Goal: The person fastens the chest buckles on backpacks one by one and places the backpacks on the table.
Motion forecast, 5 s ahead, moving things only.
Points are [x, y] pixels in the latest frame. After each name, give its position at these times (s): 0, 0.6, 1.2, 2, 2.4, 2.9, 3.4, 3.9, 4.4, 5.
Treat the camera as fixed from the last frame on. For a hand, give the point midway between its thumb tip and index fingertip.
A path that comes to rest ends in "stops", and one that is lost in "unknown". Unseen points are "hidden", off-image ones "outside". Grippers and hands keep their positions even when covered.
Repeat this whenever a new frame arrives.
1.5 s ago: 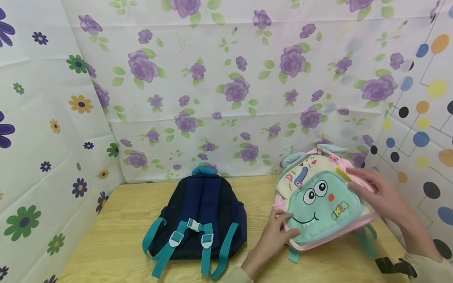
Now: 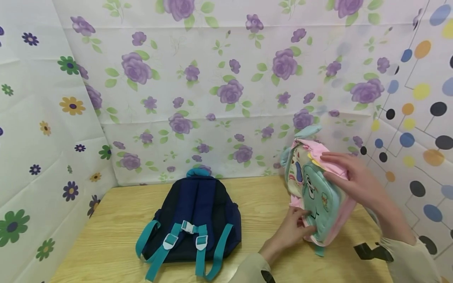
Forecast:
pink and mint cartoon backpack: [319, 193] [313, 192] [307, 192] [301, 195] [293, 195] [287, 198] [283, 203] [281, 204] [276, 206] [282, 207]
left hand: [308, 217] [295, 210] [283, 194] [274, 185] [262, 180] [253, 179] [245, 185] [239, 192] [235, 197] [242, 203]
right hand: [316, 166] [304, 165] [297, 166] [286, 173] [282, 176] [269, 182] [253, 195] [252, 202] [276, 199] [295, 203]

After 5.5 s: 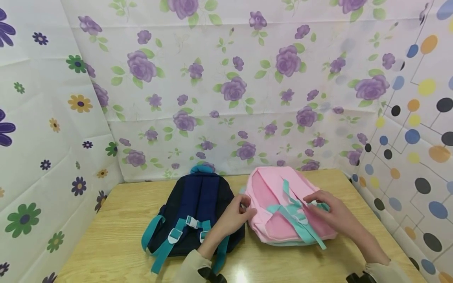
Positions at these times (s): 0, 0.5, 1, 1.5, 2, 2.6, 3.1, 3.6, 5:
left hand: [249, 203] [250, 205] [249, 205] [252, 200] [275, 198] [295, 200] [298, 204] [296, 207] [290, 207]
right hand: [301, 201] [308, 201] [312, 200] [314, 199] [315, 199] [315, 200] [310, 203] [310, 204] [302, 211]

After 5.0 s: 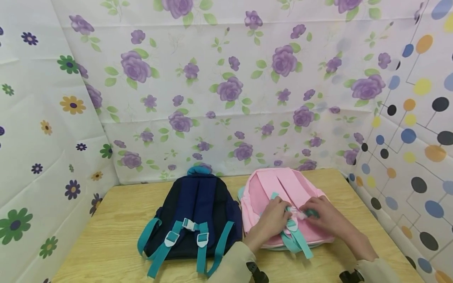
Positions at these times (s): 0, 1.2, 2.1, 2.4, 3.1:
right hand: [299, 212] [298, 209] [295, 204] stops

